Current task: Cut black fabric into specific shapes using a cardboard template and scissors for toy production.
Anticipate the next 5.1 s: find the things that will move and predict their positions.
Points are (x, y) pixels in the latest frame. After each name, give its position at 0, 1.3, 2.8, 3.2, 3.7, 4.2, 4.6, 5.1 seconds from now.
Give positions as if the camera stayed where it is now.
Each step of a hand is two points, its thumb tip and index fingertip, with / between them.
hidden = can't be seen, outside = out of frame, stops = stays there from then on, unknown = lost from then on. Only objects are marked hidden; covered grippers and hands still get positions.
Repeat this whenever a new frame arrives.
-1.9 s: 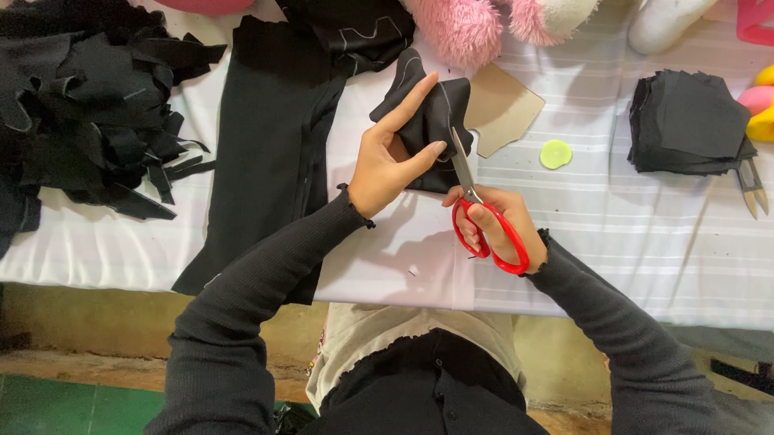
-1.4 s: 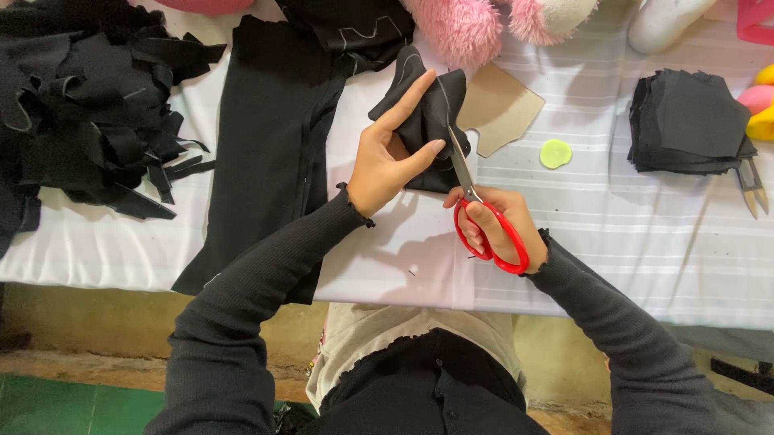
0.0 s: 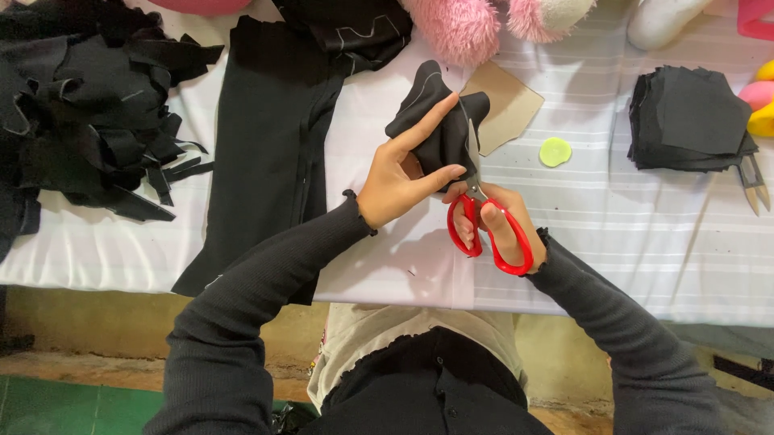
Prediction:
small chalk-marked black fabric piece: (439, 126) (430, 121) (428, 126) (425, 127) (422, 123) (425, 121) (440, 126) (438, 125)
left hand: (462, 166)/(448, 93) (445, 146)/(434, 90) (450, 156)/(434, 105) (444, 148)/(429, 96) (448, 150)/(438, 98) (447, 147)/(439, 92) (458, 163)/(455, 105) (458, 163)/(449, 99)
right hand: (487, 206)/(448, 204) (474, 203)/(450, 207) (478, 192)/(457, 206) (479, 192)/(458, 209) (481, 211)/(438, 209) (483, 209)/(442, 212) (484, 202)/(452, 208) (481, 197)/(456, 210)

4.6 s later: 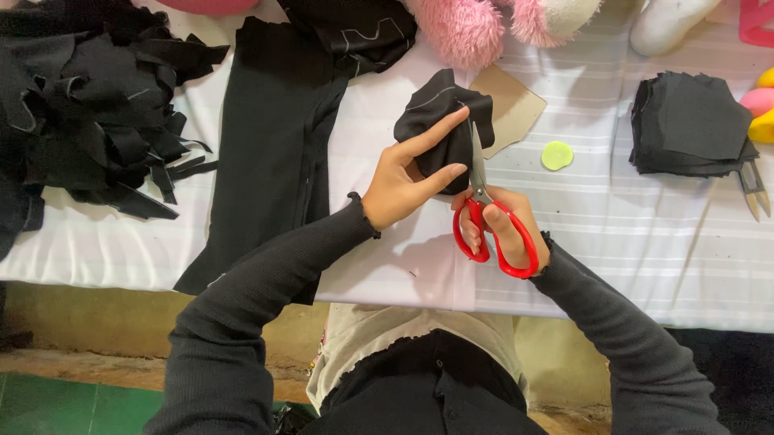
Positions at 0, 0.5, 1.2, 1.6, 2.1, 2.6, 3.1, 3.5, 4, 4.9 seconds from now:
left hand: (462, 165)/(459, 107) (462, 165)/(453, 101) (462, 165)/(452, 99) (461, 163)/(451, 98) (457, 162)/(448, 94) (467, 180)/(466, 105) (464, 171)/(463, 116) (435, 156)/(465, 149) (450, 155)/(462, 110) (455, 153)/(456, 102)

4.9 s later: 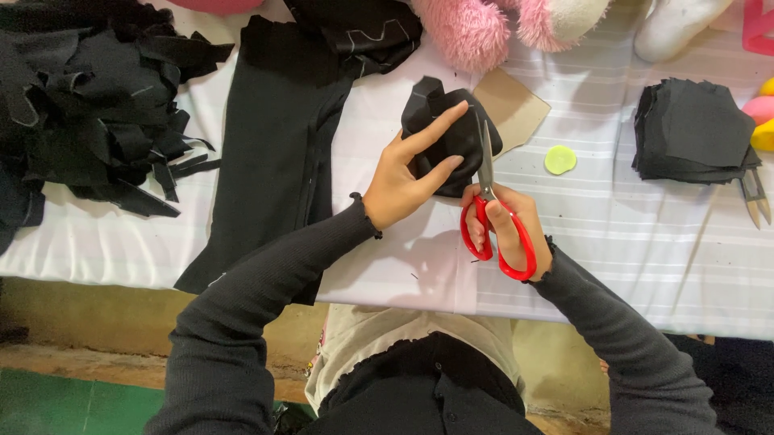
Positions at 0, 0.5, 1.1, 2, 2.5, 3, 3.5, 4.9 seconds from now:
small chalk-marked black fabric piece: (450, 137) (449, 135) (450, 135) (460, 148) stops
left hand: (460, 155)/(461, 104) (460, 156)/(460, 101) (459, 156)/(461, 100) (470, 176)/(473, 118) stops
right hand: (489, 200)/(461, 207) (486, 201)/(461, 210) (486, 196)/(463, 210) (496, 200)/(465, 217) (496, 194)/(473, 221) (493, 197)/(473, 220) (495, 203)/(472, 224) (494, 199)/(477, 225)

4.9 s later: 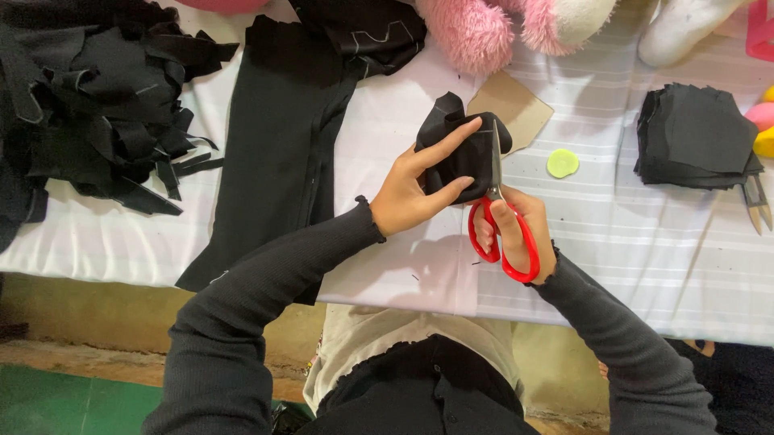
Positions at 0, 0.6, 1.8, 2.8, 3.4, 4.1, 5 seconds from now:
small chalk-marked black fabric piece: (462, 150) (452, 150) (459, 176) (463, 162) (433, 139) (441, 139) (441, 138)
left hand: (471, 179)/(475, 120) (468, 166)/(471, 119) (480, 201)/(503, 164) (461, 184)/(476, 183) (443, 136)/(449, 101) (452, 149)/(467, 119) (450, 156)/(463, 119)
right hand: (496, 200)/(479, 226) (493, 195)/(470, 207) (487, 197)/(477, 192) (492, 192)/(483, 186) (483, 211)/(458, 207) (482, 218)/(451, 220) (479, 210)/(458, 216)

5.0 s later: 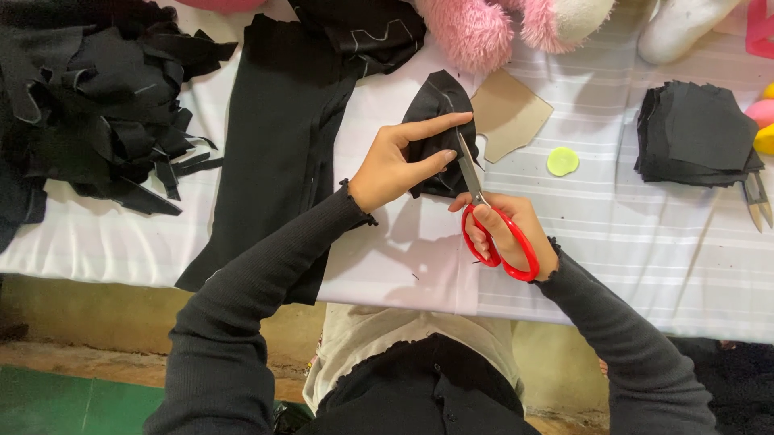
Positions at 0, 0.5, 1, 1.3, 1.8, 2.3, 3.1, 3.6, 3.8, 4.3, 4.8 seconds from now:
small chalk-marked black fabric piece: (440, 135) (436, 134) (437, 135) (436, 134) (441, 140) (452, 153) (449, 149) (448, 147) (448, 148) (445, 148) (456, 165)
left hand: (449, 154)/(462, 116) (451, 151)/(458, 104) (453, 152)/(459, 104) (452, 152)/(458, 104) (459, 161)/(466, 105) (476, 186)/(478, 117) (467, 167)/(466, 110) (468, 168)/(465, 104) (469, 169)/(466, 103) (468, 168)/(465, 101) (479, 194)/(474, 106)
right hand: (478, 208)/(457, 215) (479, 206)/(461, 212) (478, 205)/(461, 215) (475, 206)/(460, 215) (487, 216)/(455, 218) (489, 211)/(458, 218) (482, 208)/(461, 218) (483, 203)/(464, 217) (483, 199)/(464, 216) (484, 200)/(464, 214) (494, 210)/(468, 229)

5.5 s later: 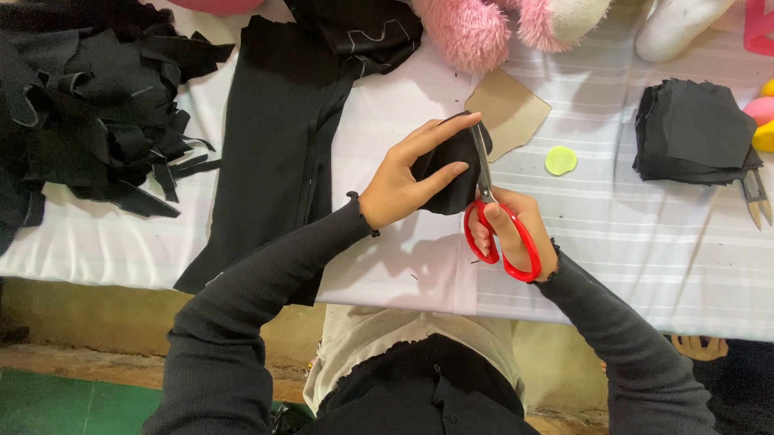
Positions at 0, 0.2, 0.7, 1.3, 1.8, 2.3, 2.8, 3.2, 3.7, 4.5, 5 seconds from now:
red-handled scissors: (491, 207) (490, 207) (490, 207) (489, 210) (495, 209) (495, 207) (495, 207) (497, 204) (493, 190) (480, 181) (480, 181)
small chalk-marked black fabric piece: (451, 161) (450, 159) (449, 160) (449, 163) (460, 175) (459, 175) (458, 175) (454, 175) (446, 162) (482, 196) (598, 208)
left hand: (464, 164)/(472, 112) (464, 164)/(466, 106) (464, 165)/(465, 105) (465, 171)/(464, 97) (475, 187)/(473, 111) (475, 186)/(472, 107) (475, 187)/(472, 108) (473, 184)/(468, 106) (433, 141)/(442, 88) (476, 199)/(510, 169) (459, 191)/(500, 168)
right hand: (486, 203)/(471, 224) (486, 202)/(475, 231) (483, 201)/(479, 232) (491, 209)/(470, 230) (489, 204)/(469, 226) (490, 201)/(471, 223) (488, 197)/(472, 221) (490, 193)/(479, 219) (477, 194)/(494, 161) (478, 200)/(484, 180) (623, 191)/(616, 188)

